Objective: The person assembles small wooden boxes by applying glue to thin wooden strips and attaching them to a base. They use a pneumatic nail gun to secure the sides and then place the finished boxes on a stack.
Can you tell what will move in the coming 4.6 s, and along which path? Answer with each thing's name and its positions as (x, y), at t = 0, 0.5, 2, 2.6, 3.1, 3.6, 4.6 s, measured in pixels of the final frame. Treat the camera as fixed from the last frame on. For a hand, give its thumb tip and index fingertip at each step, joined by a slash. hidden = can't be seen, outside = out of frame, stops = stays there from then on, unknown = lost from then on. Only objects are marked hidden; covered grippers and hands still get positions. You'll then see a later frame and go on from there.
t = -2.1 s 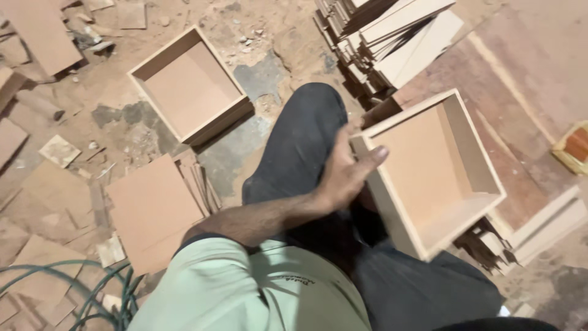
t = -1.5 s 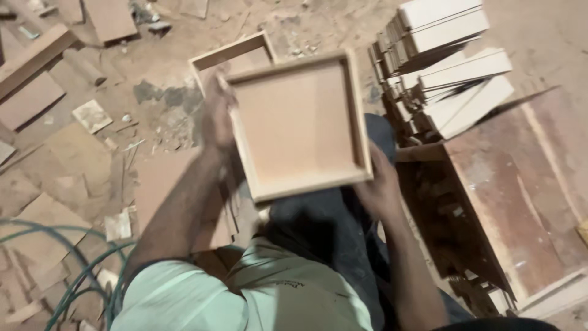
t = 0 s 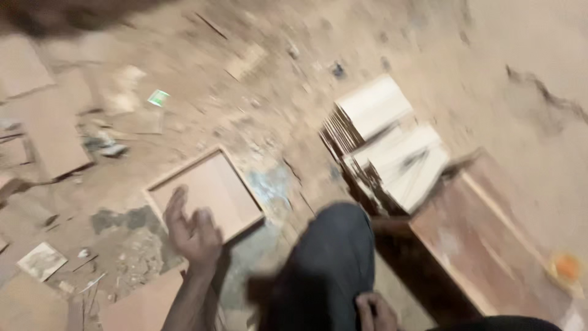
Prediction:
grooved wooden strip: (381, 112) (381, 112) (376, 300) (402, 271) (403, 262) (396, 264) outside
grooved wooden strip: hidden hidden hidden hidden outside (411, 299) outside
left hand: (205, 211)/(185, 195) (371, 144)/(369, 128) (382, 286)/(386, 269) (393, 238)/(431, 258) (391, 247)/(428, 254) (405, 273)/(426, 264) outside
right hand: (361, 289)/(361, 291) (376, 301)/(379, 296) outside/(396, 312) (430, 279)/(424, 280) outside outside/(403, 318) outside/(454, 326)

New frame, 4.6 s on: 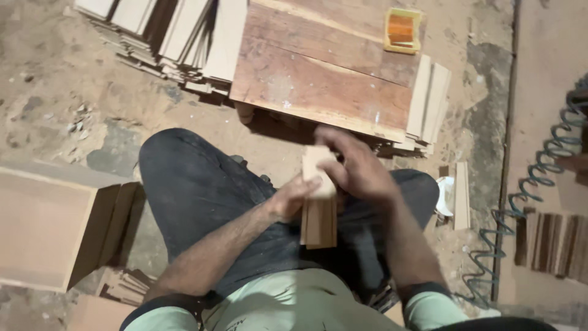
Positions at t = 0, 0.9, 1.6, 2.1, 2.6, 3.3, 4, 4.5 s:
grooved wooden strip: (318, 193) (263, 150) (278, 152) (282, 152) (281, 154) (276, 173) stops
grooved wooden strip: (323, 202) (293, 164) (285, 151) (291, 150) (289, 152) (282, 169) stops
flat glue spreader: hidden hidden hidden hidden hidden (445, 194) (436, 197) (438, 213)
left hand: (311, 179)/(335, 164) (232, 141)/(269, 122) (253, 148)/(282, 119) (260, 146)/(289, 122) (261, 149)/(287, 123) (279, 177)/(288, 156) stops
right hand: (329, 171)/(328, 144) (307, 192)/(300, 192) (286, 190)/(293, 171) (289, 193)/(295, 174) (289, 195)/(292, 176) (447, 198)/(449, 197) (439, 202)/(439, 203) (439, 213)/(441, 212)

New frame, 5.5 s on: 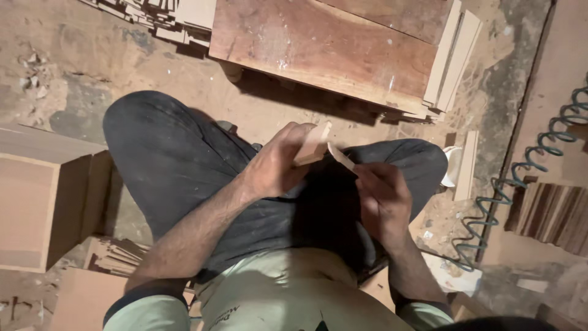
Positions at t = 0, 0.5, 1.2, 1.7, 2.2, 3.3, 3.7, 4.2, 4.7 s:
grooved wooden strip: (311, 145) (313, 151) (314, 151) (242, 97) (232, 76) (242, 82) (243, 80) (273, 107) (286, 107)
grooved wooden strip: (313, 153) (314, 159) (315, 159) (246, 94) (233, 68) (244, 74) (245, 73) (275, 104) (280, 116)
flat glue spreader: (343, 159) (356, 143) (347, 149) (386, 128) (289, 101) (307, 120) (281, 144) (333, 153) (462, 165)
left hand: (310, 166)/(320, 129) (298, 169)/(320, 131) (301, 172)/(320, 136) (234, 86)/(250, 50) (184, 53)/(212, 39) (198, 56)/(225, 47) (201, 57)/(226, 48) (236, 70)/(258, 60) (273, 94)/(290, 73)
right hand: (361, 181)/(358, 169) (377, 173)/(373, 155) (367, 181)/(358, 163) (377, 150)/(374, 129) (280, 125)/(291, 103) (317, 147)/(316, 132) (304, 163)/(304, 154) (341, 154)/(344, 150) (462, 173)/(464, 164)

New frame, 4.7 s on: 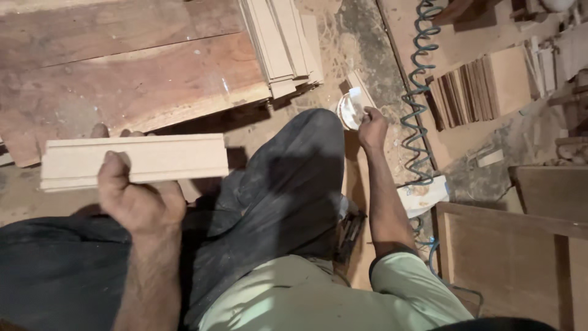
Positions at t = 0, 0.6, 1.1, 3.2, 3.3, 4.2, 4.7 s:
grooved wooden strip: (135, 161) (167, 134) (146, 70) hidden hidden (113, 17) (113, 17)
grooved wooden strip: (135, 173) (167, 141) (151, 84) hidden hidden (165, 91) (165, 91)
square brown base panel: outside outside outside outside outside (183, 135) outside
left hand: (108, 159)/(116, 129) (156, 135)/(150, 114) (223, 128)/(211, 115) outside outside (100, 179)/(83, 163) (125, 116)/(124, 103)
right hand: (365, 108)/(364, 100) (218, 156)/(199, 118) (189, 74)/(175, 56) unknown

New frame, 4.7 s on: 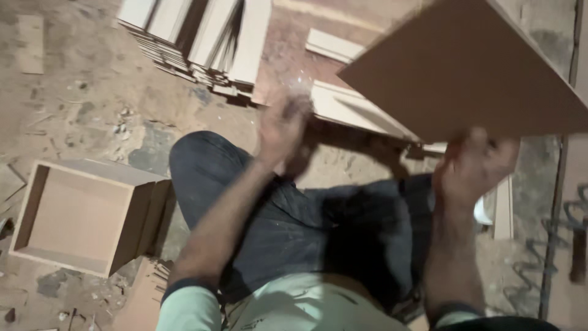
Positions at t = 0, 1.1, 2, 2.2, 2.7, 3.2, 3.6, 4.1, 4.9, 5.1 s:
square brown base panel: (464, 75) (392, 70) (396, 80) (390, 73) (387, 79) (387, 80) (387, 75) (387, 77) (390, 78) (392, 78)
grooved wooden strip: hidden hidden (461, 104) (461, 104) (553, 141) (536, 143) (502, 116) (418, 165) (489, 153) (498, 131)
left hand: (310, 115)/(314, 106) (313, 84)/(307, 79) (293, 84)/(293, 83) (289, 79)/(290, 77) (296, 82)/(297, 76) (300, 82)/(302, 78) (304, 83)/(300, 83) (305, 84)/(300, 82) (303, 85)/(297, 86) (304, 87)/(302, 87)
right hand: (476, 126)/(473, 116) (438, 95)/(443, 90) (463, 126)/(484, 123) (445, 134)/(464, 136) (572, 148)/(580, 153) (567, 156)/(581, 168) (451, 130)/(446, 135) (405, 181)/(433, 160) (448, 167)/(470, 150) (447, 129)/(475, 122)

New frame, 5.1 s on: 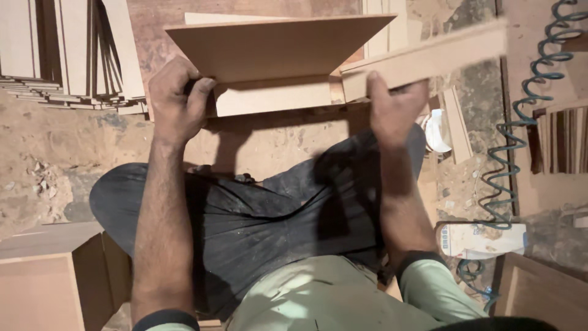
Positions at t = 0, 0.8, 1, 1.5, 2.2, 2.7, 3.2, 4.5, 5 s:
grooved wooden strip: (234, 18) (234, 18) (234, 18) (234, 18) (175, 14) (87, 7) (296, 23) (305, 16) outside
square brown base panel: (276, 50) (290, 52) (294, 56) (302, 51) (275, 36) (256, 41) (262, 65) (278, 60) (307, 46)
grooved wooden strip: (423, 61) (411, 56) (403, 62) (387, 54) (349, 46) (332, 46) (313, 47) (331, 53) (372, 45)
left hand: (209, 78)/(206, 79) (220, 78)/(207, 81) (222, 81)/(208, 83) (229, 80)/(217, 79) (213, 16)/outside (68, 34)/outside (254, 53)/(281, 4) (278, 45)/outside (82, 30)/(41, 5)
right hand: (375, 74)/(400, 57) (357, 78)/(353, 79) (349, 82)/(346, 85) (335, 87)/(339, 87) (320, 84)/(327, 42) (323, 79)/(318, 38) (313, 88)/(306, 39) (319, 82)/(316, 40) (371, 51)/(362, 37)

